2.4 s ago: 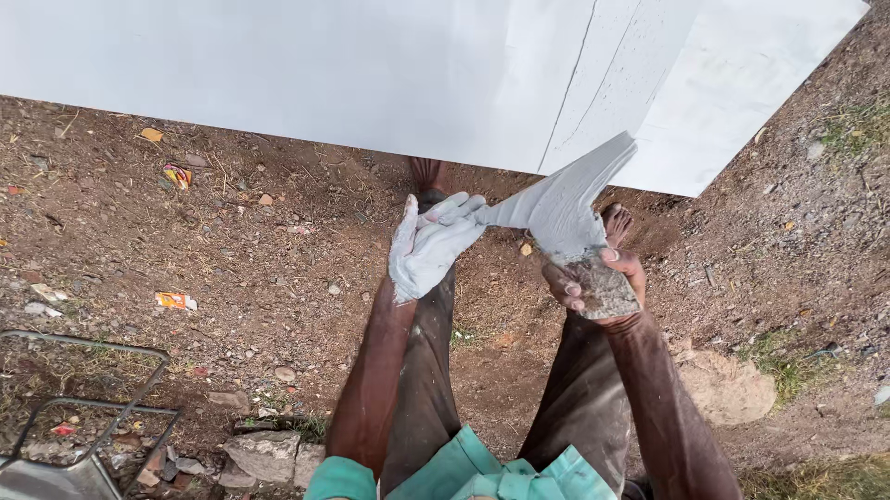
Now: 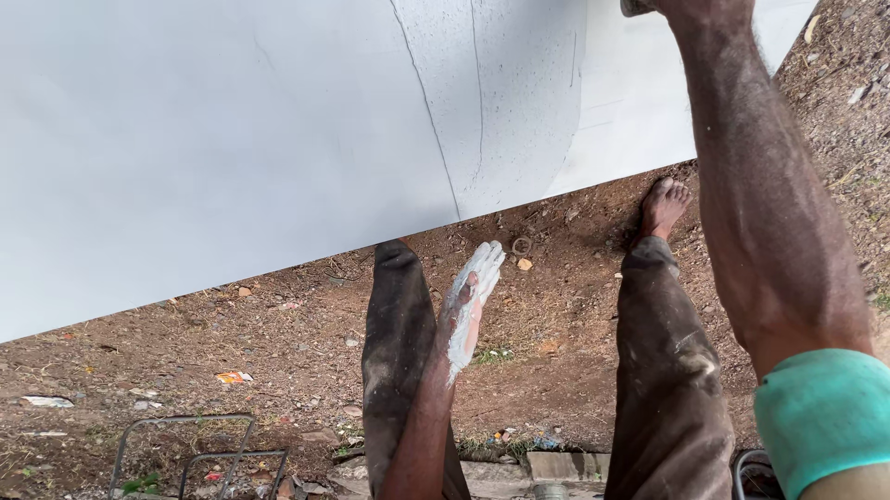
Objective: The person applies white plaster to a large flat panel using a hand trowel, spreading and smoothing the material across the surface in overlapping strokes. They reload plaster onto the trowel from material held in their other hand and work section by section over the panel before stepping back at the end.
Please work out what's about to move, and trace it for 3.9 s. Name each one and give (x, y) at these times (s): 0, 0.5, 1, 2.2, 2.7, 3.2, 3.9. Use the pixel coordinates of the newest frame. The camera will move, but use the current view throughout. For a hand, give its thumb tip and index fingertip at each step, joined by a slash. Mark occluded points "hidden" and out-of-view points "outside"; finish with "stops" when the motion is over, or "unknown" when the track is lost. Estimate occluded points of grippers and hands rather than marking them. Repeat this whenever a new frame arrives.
wide plaster-coated hand trowel: hidden (598, 120) (535, 228) outside hidden hidden (603, 294)
left hand: (474, 282)/(488, 254) (475, 295)/(484, 262) (436, 270)/(457, 247) (412, 230)/(452, 200) (411, 234)/(452, 205) (383, 252)/(424, 220) (455, 252)/(496, 231)

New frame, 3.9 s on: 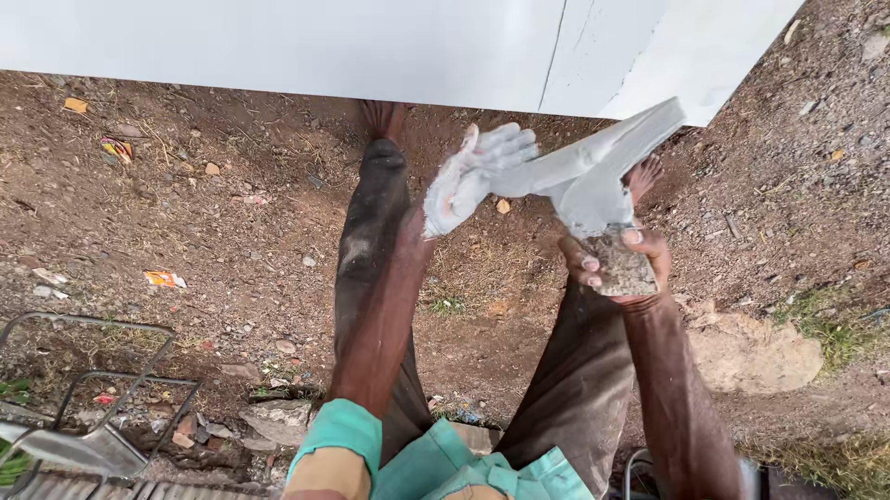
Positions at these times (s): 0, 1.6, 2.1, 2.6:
wide plaster-coated hand trowel: (595, 194) (737, 13) hidden hidden
left hand: (468, 135)/(507, 130) (507, 168)/(535, 162) (515, 168)/(535, 162) (519, 164)/(536, 155)
right hand: (621, 239)/(581, 210) outside unknown

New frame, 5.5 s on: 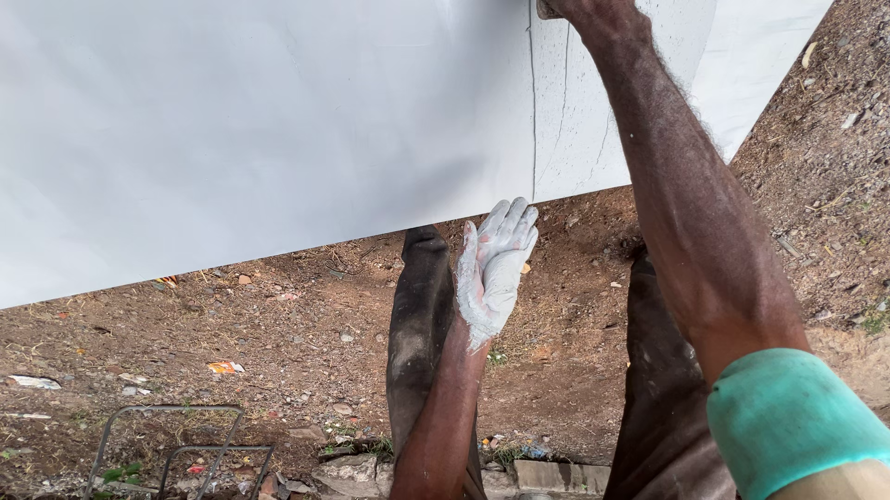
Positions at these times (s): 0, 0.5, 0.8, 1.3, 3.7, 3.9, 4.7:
wide plaster-coated hand trowel: hidden (563, 74) (534, 237) (771, 280) hidden (707, 68) (615, 213)
left hand: (465, 228)/(508, 202) (428, 241)/(475, 210) (403, 255)/(442, 219) (558, 211)/(640, 203) (557, 263)/(570, 244) (560, 261)/(571, 239) (525, 257)/(539, 236)

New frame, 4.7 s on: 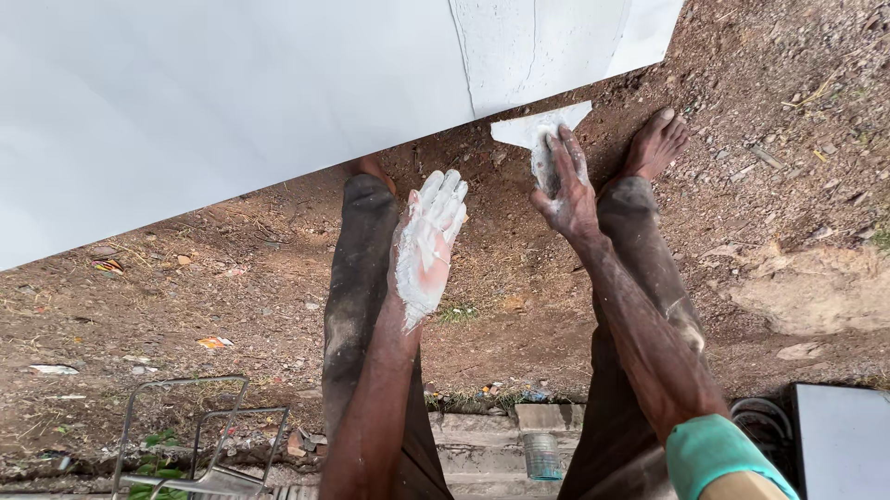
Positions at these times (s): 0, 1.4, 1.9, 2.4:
wide plaster-coated hand trowel: (542, 139) hidden hidden outside
left hand: (410, 205)/(440, 178) (374, 161)/(430, 124) (373, 160)/(430, 126) (342, 166)/(403, 127)

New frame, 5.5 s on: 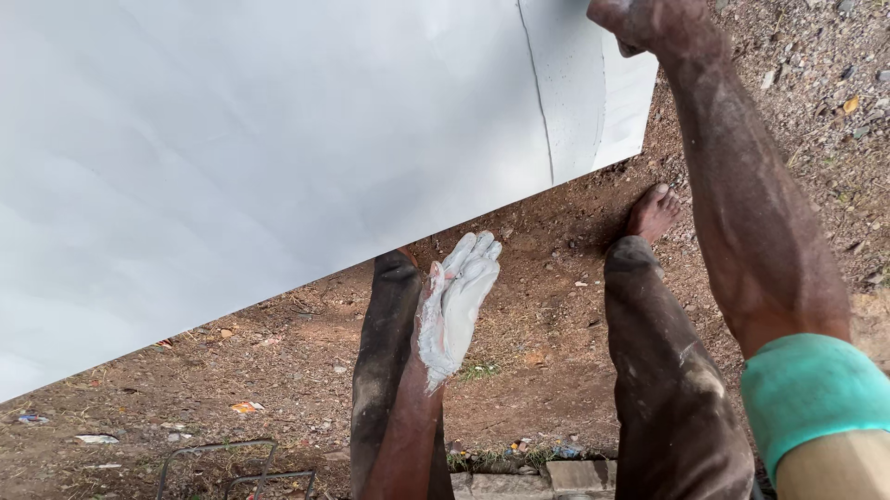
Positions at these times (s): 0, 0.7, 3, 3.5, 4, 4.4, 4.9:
wide plaster-coated hand trowel: (627, 42) (538, 208) outside outside (622, 57) (601, 105) (596, 172)
left hand: (432, 267)/(474, 239) (421, 269)/(462, 241) (458, 269)/(481, 231) (464, 267)/(487, 228) (459, 269)/(484, 231) (476, 289)/(495, 252) (490, 291)/(508, 256)
right hand: (596, 32)/outside (527, 247)/(548, 195) (639, 13)/outside outside unknown

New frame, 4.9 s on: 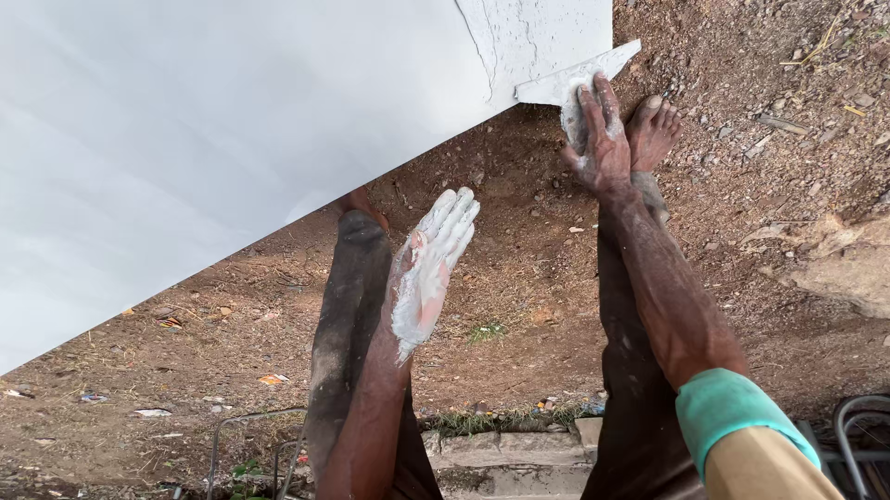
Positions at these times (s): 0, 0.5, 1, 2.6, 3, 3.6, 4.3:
wide plaster-coated hand trowel: (577, 92) (460, 249) (540, 140) hidden hidden hidden (599, 199)
left hand: (415, 237)/(451, 198) (403, 176)/(467, 164) (307, 196)/(373, 134) (316, 182)/(378, 139) (311, 185)/(373, 140) (271, 195)/(340, 148) (387, 183)/(454, 147)
right hand: (566, 149)/(583, 79) (500, 307)/(475, 239) (546, 199)/(554, 122) unknown

